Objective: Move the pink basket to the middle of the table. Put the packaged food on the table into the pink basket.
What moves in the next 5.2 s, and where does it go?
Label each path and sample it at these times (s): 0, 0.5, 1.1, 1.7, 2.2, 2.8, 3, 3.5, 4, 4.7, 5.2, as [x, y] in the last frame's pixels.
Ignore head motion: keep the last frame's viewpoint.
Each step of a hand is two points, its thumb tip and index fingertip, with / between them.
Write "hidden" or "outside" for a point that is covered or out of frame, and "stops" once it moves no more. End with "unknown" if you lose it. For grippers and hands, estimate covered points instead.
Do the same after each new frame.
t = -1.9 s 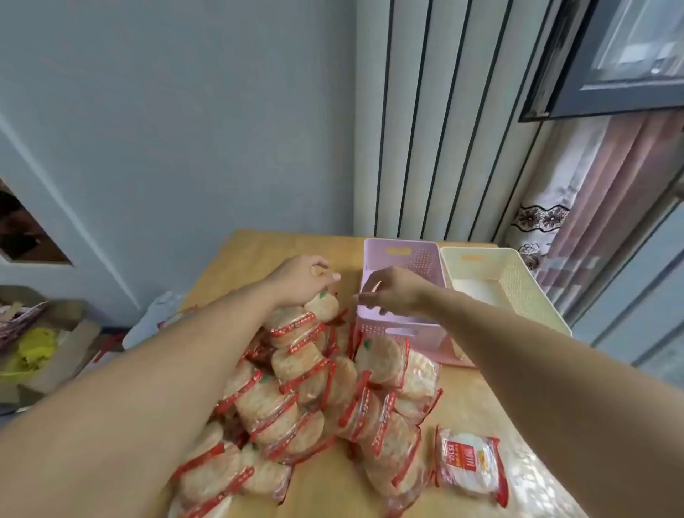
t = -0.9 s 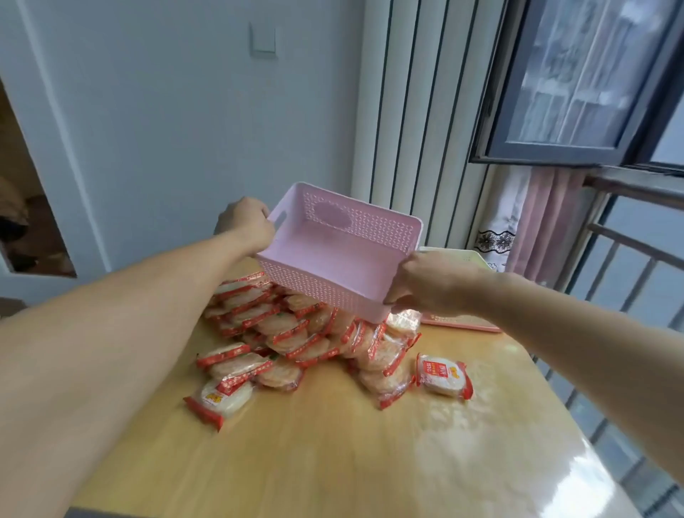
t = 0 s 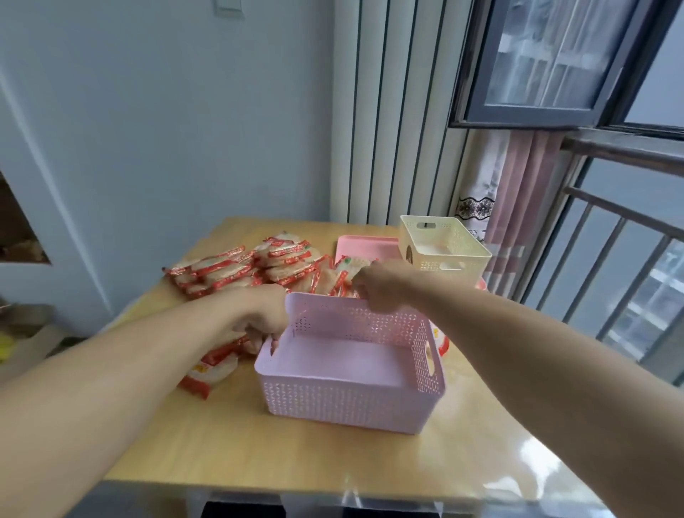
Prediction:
pink perforated basket: [351, 361] [360, 342] stops
bunch of rice cracker packets: hidden [322, 267] [315, 262] [330, 216] [353, 263] [337, 331] [337, 331] [337, 331] [337, 331] [337, 331] hidden
bunch of rice cracker packets: hidden hidden hidden hidden hidden [323, 260] [323, 260] [300, 258] [303, 263] [338, 216] [359, 294]
left hand: [270, 338]/[277, 334] [292, 251]/[276, 240] [307, 292]/[301, 241] [324, 244]/[325, 194] [336, 257]/[330, 244] [308, 260]/[309, 263] [304, 278]/[281, 256] [301, 289]/[280, 253] [297, 290]/[292, 257] [321, 230]/[315, 205] [345, 297]/[347, 257]
right hand: [375, 290]/[368, 296] [338, 253]/[352, 239] [327, 275]/[330, 240] [333, 245]/[332, 212] [369, 266]/[361, 249] [357, 250]/[357, 244] [337, 268]/[350, 240] [308, 285]/[315, 255] [309, 284]/[308, 255] [330, 222]/[329, 188] [359, 303]/[364, 267]

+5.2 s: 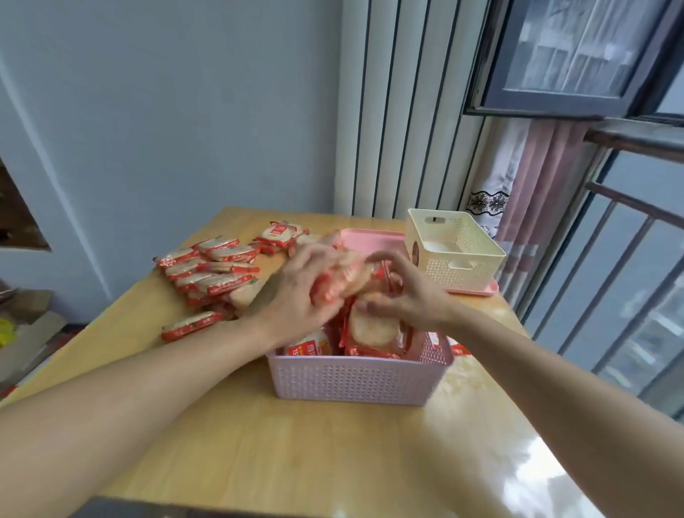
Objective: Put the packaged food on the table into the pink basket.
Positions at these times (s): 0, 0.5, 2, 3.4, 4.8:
pink perforated basket: [359, 355] [359, 355] [340, 374] [356, 358] [356, 358]
bunch of rice cracker packets: [358, 299] [363, 318] [348, 364] hidden hidden
red-edged rice cracker packet: hidden hidden hidden [331, 259] [320, 282]
left hand: [343, 300]/[346, 256] [355, 351]/[361, 300] [339, 288]/[330, 297] [323, 249]/[326, 243] [331, 268]/[331, 261]
right hand: [358, 308]/[365, 267] [397, 294]/[372, 279] [380, 291]/[362, 279] [347, 265]/[361, 254] [343, 301]/[329, 288]

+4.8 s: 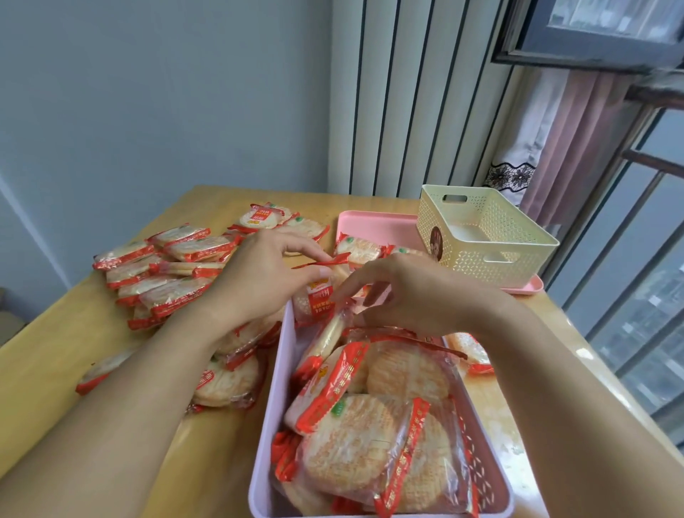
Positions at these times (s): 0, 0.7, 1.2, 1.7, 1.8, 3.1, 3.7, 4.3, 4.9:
red-edged rice cracker packet: [318, 294] [320, 313] [317, 307] [317, 307] [317, 307] hidden hidden hidden hidden
red-edged rice cracker packet: [324, 342] [357, 264] [332, 255] [343, 258] [347, 229] [320, 290] [332, 302] [326, 310] [326, 316]
red-edged rice cracker packet: hidden hidden hidden hidden hidden [343, 340] [338, 385] stops
red-edged rice cracker packet: hidden hidden hidden hidden hidden hidden hidden [378, 263] [360, 253]
left hand: [333, 270]/[333, 259] [299, 289]/[307, 305] [326, 228]/[331, 224] [333, 219]/[330, 202] [344, 231]/[324, 197] [329, 298]/[335, 269] [358, 328]/[357, 266] [340, 301]/[354, 268] [356, 259]/[350, 238]
right hand: [354, 319]/[331, 301] [384, 241]/[393, 251] [380, 240]/[378, 248] [367, 249]/[369, 210] [372, 237]/[384, 219] [355, 299]/[356, 296] [391, 318]/[404, 328] [387, 277]/[397, 245] [396, 275]/[390, 260]

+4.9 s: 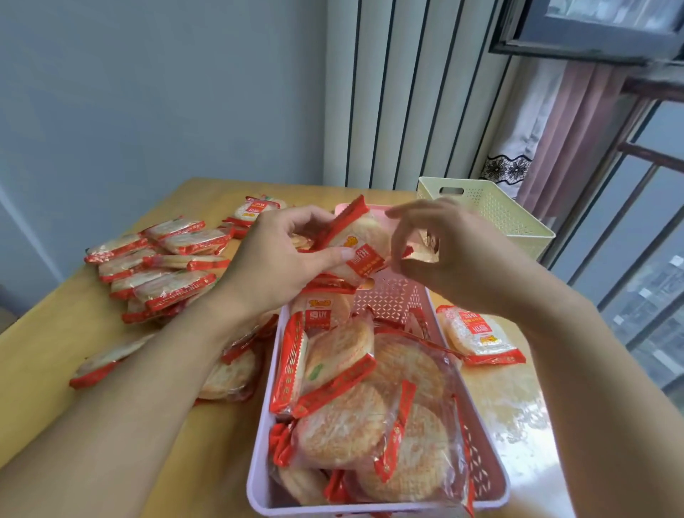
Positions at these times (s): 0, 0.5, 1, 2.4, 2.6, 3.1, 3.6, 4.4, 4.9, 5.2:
red-edged rice cracker packet: [358, 246] [389, 264] [381, 296] [377, 301] stops
red-edged rice cracker packet: hidden hidden hidden hidden hidden hidden [366, 310] [376, 195] [374, 228] [388, 262]
left hand: [354, 252]/[347, 230] [332, 289]/[343, 272] [315, 296]/[321, 282] [321, 300]/[335, 262] [325, 302]/[336, 260] [327, 301]/[337, 260] [327, 302]/[336, 261] [360, 230]/[346, 200] [359, 224]/[361, 239] [375, 274]/[369, 261]
right hand: [394, 267]/[388, 253] [399, 267]/[393, 228] [402, 286]/[387, 267] [372, 300]/[367, 316] [371, 324]/[376, 336] [385, 320]/[390, 336] [378, 325]/[377, 324] [405, 203]/[416, 193] [379, 264]/[403, 254] [393, 260]/[383, 218]

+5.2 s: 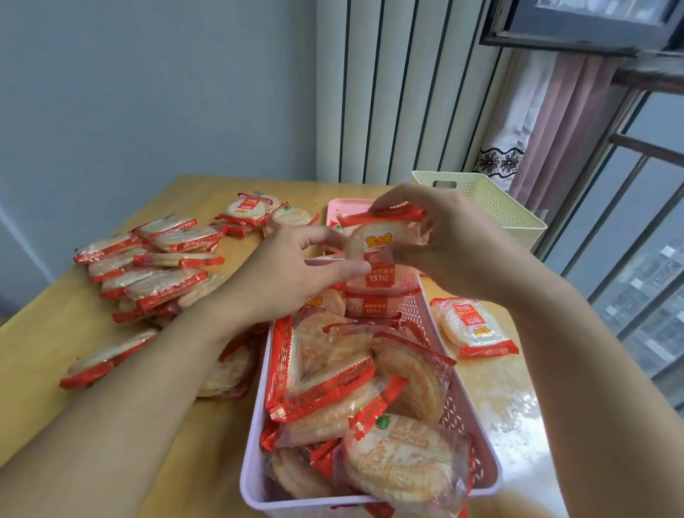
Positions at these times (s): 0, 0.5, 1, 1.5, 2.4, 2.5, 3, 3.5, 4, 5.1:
red-edged rice cracker packet: [379, 254] [374, 300] hidden hidden [362, 312] [362, 312] [362, 312] [362, 312] [362, 312] hidden
red-edged rice cracker packet: [318, 339] [318, 339] [318, 339] [320, 329] [334, 256] [339, 280] [311, 315] [304, 327] stops
red-edged rice cracker packet: hidden hidden hidden hidden [333, 346] [333, 346] [333, 346] [356, 274] [319, 229] [370, 305]
left hand: [367, 267]/[361, 254] [312, 300]/[322, 257] [307, 295]/[314, 256] [329, 269]/[317, 236] [342, 258]/[334, 231] [338, 286]/[344, 234] [306, 300]/[313, 286] [312, 295]/[321, 272] [300, 241]/[335, 209] [304, 310]/[327, 239]
right hand: [385, 252]/[374, 211] [373, 292]/[377, 272] [343, 301]/[345, 301] [335, 330]/[346, 335] [357, 263]/[379, 243] [359, 271]/[369, 255] [337, 336]/[343, 316] [380, 239]/[384, 256] [348, 261]/[346, 252] [388, 294]/[369, 272]

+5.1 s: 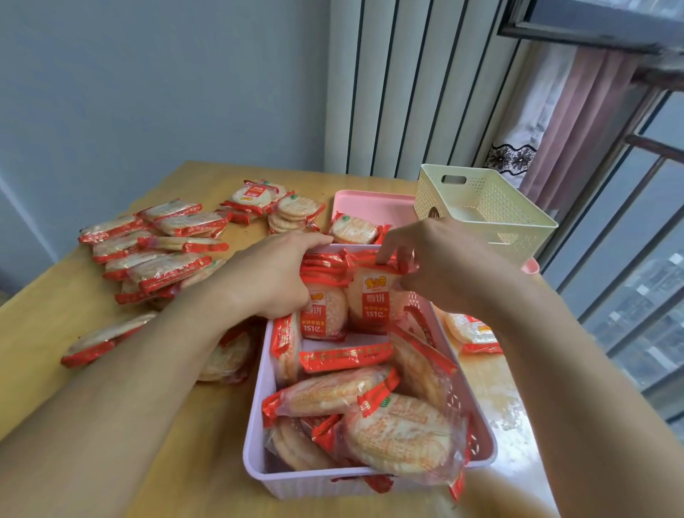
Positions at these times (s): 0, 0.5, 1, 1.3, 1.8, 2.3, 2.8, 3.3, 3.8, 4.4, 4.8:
red-edged rice cracker packet: [345, 358] [345, 358] [345, 358] [345, 358] [345, 358] [345, 358] [339, 350] [382, 270] [382, 289] [373, 317] [370, 313]
red-edged rice cracker packet: [374, 296] [367, 323] [367, 323] [367, 323] [367, 323] [367, 323] [367, 323] [367, 323] [367, 323] hidden hidden
red-edged rice cracker packet: [285, 344] [285, 344] [290, 355] [306, 310] [332, 282] [312, 315] [318, 313] [317, 327] [326, 321] [318, 314] [318, 314]
left hand: [307, 299]/[333, 228] [276, 244]/[289, 227] [305, 264]/[317, 256] [315, 268]/[335, 264] [324, 259]/[328, 242] [316, 313]/[331, 265] [308, 314]/[337, 229] [316, 334]/[340, 230] [300, 313]/[342, 225] [326, 314]/[338, 229] [329, 311]/[340, 226]
right hand: [393, 286]/[374, 262] [317, 301]/[300, 302] [291, 359]/[303, 333] [323, 299]/[325, 298] [386, 253]/[377, 252] [346, 314]/[340, 301] [354, 354]/[350, 314] [401, 257]/[400, 242] [395, 272]/[385, 255] [377, 295]/[368, 275] [380, 294]/[376, 279]

